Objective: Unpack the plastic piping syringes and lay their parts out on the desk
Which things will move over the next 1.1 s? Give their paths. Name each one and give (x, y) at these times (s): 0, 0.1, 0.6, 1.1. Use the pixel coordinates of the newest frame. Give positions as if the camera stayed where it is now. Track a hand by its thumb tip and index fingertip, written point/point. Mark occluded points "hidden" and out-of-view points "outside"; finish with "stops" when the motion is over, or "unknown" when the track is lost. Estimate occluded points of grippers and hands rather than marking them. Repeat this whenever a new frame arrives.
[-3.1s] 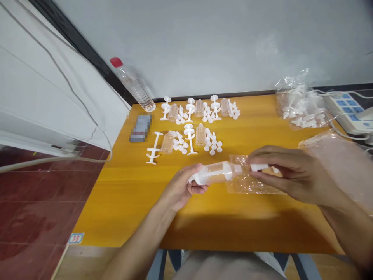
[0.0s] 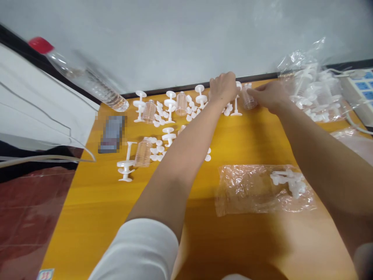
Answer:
left hand: (238, 87)/(233, 84) (237, 86)/(232, 84) (234, 101)/(228, 108) (228, 204)/(230, 198)
right hand: (249, 89)/(258, 103) (248, 89)/(258, 102) (262, 95)/(268, 104) (289, 190)/(297, 174)

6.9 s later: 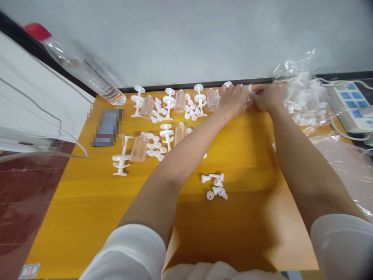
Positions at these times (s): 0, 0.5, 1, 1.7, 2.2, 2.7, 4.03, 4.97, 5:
clear syringe barrel: (248, 98) (247, 98) (241, 96) stops
left hand: (244, 103)/(247, 97) (244, 99)/(243, 97) (206, 181)/(209, 176) (219, 159)/(221, 159) (256, 97)/(256, 97) (214, 177)/(221, 179) (231, 170)/(222, 168) (245, 114)/(248, 113) (245, 113)/(249, 111)
right hand: (252, 95)/(253, 95) (252, 97)/(252, 95) (262, 102)/(260, 98) (242, 150)/(240, 149) (256, 107)/(255, 102) (240, 172)/(239, 169) unknown

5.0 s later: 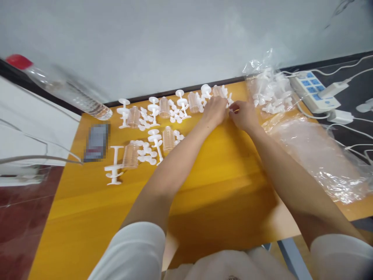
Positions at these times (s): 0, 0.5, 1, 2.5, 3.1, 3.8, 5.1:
white syringe plunger with cap: hidden hidden hidden (201, 212) (142, 227) (173, 234) (187, 224)
clear syringe barrel: hidden hidden hidden (217, 212) (195, 218) (198, 223) (203, 213)
white piping nozzle: hidden hidden hidden hidden (218, 229) hidden (226, 211)
clear plastic bag: hidden hidden (264, 65) (200, 214) (209, 199) (229, 211) (229, 211)
bunch of white piping nozzles: hidden hidden hidden hidden (237, 200) (257, 194) (257, 194)
left hand: (224, 109)/(227, 107) (230, 161)/(228, 157) (232, 188)/(231, 181) (190, 226)/(195, 208) (95, 234)/(92, 228) (175, 239)/(169, 210) (199, 237)/(197, 205)
right hand: (232, 112)/(229, 110) (243, 95)/(252, 91) (261, 77)/(277, 68) (218, 218)/(204, 187) (227, 220)/(219, 180) (216, 188)/(239, 205) (225, 209)/(222, 204)

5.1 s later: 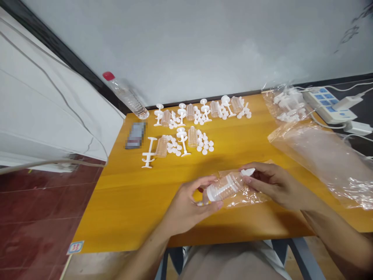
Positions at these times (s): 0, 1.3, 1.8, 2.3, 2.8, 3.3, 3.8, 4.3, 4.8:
white syringe plunger with cap: (211, 194) (201, 186) (210, 193) (201, 174) (217, 134) (215, 135) stops
clear syringe barrel: (224, 187) (211, 168) (224, 166) (224, 136) (227, 135) (224, 136) stops
white piping nozzle: (248, 172) (223, 127) (224, 130) hidden hidden hidden hidden hidden hidden
clear plastic bag: (248, 191) (248, 191) (248, 191) (248, 191) (248, 191) (248, 191) (248, 191) (248, 191) (253, 183)
left hand: (222, 203)/(219, 183) (210, 184)/(206, 177) (222, 180)/(218, 173) (205, 158)/(204, 161) (218, 120)/(211, 129) (217, 125)/(211, 130) (216, 129)/(211, 128) (222, 152)/(220, 149) (232, 195)/(235, 195)
right hand: (245, 181)/(241, 182) (226, 132)/(230, 130) (221, 160)/(220, 169) (214, 134)/(228, 135) (222, 131)/(232, 140) (222, 127)/(229, 131) (224, 130)/(228, 123) (229, 128)/(233, 123) (284, 177)/(284, 172)

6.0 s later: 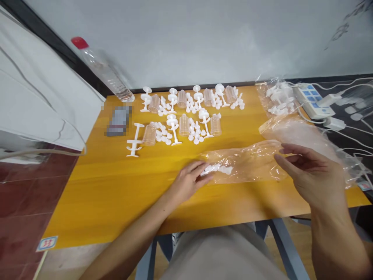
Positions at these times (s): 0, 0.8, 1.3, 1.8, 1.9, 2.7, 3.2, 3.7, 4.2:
stack of empty plastic bags: (306, 140) (306, 140) (306, 140) (306, 140) (298, 143) (300, 145) (302, 146) (307, 147) (307, 147)
left hand: (211, 178)/(213, 165) (224, 182)/(227, 175) (217, 176)/(217, 172) (217, 176)/(218, 172) (217, 176)/(218, 172) (218, 176)/(218, 171) (217, 176)/(218, 172) (217, 180)/(223, 166) (201, 176)/(204, 171)
right hand: (275, 156)/(279, 147) (269, 156)/(270, 151) unknown

